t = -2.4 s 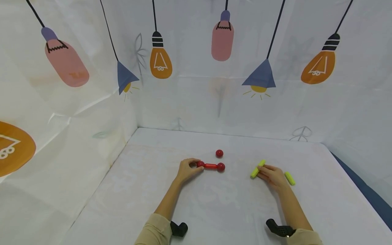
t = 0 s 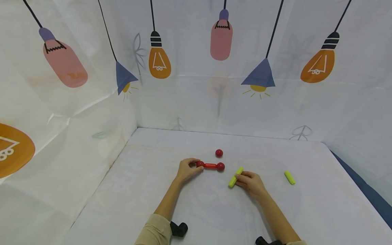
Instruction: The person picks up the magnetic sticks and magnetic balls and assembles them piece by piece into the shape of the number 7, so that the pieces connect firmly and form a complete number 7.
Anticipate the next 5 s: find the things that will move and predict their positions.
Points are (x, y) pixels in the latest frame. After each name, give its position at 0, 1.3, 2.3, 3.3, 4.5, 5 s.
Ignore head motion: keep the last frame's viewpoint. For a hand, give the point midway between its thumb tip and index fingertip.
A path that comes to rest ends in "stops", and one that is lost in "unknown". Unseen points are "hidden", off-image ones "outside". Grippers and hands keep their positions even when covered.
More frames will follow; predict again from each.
long yellow-green magnetic stick: (236, 178) (222, 181) (215, 180) stops
right hand: (240, 176) (224, 179) (218, 178) stops

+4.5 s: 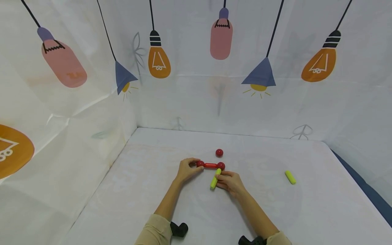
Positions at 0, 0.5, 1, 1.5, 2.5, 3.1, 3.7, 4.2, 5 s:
left hand: (203, 165) (203, 166) (202, 166) (202, 164) (208, 177) (214, 179) stops
right hand: (219, 176) (218, 176) (217, 176) (217, 176) (218, 176) (217, 176) (218, 177) (227, 178) (261, 178)

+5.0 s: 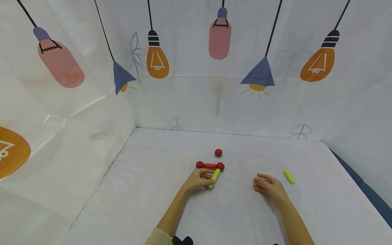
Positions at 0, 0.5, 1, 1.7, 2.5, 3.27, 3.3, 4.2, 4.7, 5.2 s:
short yellow-green magnetic stick: (290, 177) (290, 177) (290, 177) (288, 177) (286, 175) (276, 175) (276, 175) (263, 175) (252, 176) (242, 180)
right hand: (260, 178) (280, 174) (296, 172) (295, 172) (291, 177) (279, 173) (279, 173) (268, 176) (256, 177) (246, 180)

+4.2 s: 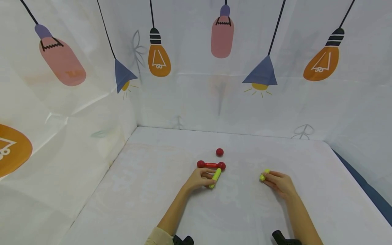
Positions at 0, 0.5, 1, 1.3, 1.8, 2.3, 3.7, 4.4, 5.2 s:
short yellow-green magnetic stick: (265, 175) (254, 176) (244, 180) (239, 181) (236, 182) (231, 184) (220, 190) (210, 194) (206, 195)
right hand: (270, 176) (258, 177) (247, 180) (242, 181) (238, 181) (233, 183) (222, 189) (210, 194) (205, 194)

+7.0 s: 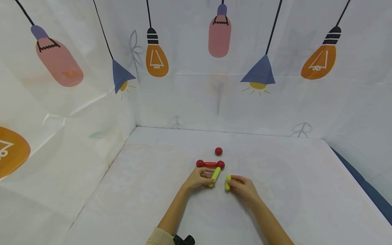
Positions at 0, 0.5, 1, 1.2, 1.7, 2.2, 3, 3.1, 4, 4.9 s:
short yellow-green magnetic stick: (228, 182) (234, 179) (235, 179) (235, 179) (227, 183) (209, 194) (205, 192) stops
right hand: (230, 181) (236, 180) (235, 181) (235, 180) (228, 182) (209, 193) (205, 192) (205, 191) (208, 190) (229, 154)

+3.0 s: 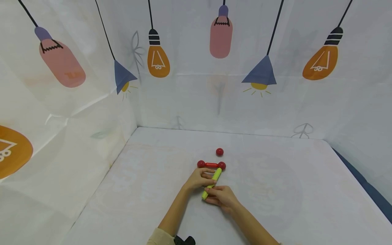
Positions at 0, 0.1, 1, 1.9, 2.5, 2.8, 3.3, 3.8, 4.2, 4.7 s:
red magnetic ball: (220, 152) (220, 152) (220, 152) (220, 152) (220, 152) (219, 152) (224, 153) (233, 163) (233, 172) (226, 182)
right hand: (206, 192) (206, 192) (209, 190) (230, 155) (221, 152) (220, 153) (225, 153) (233, 164) (233, 174) (226, 184)

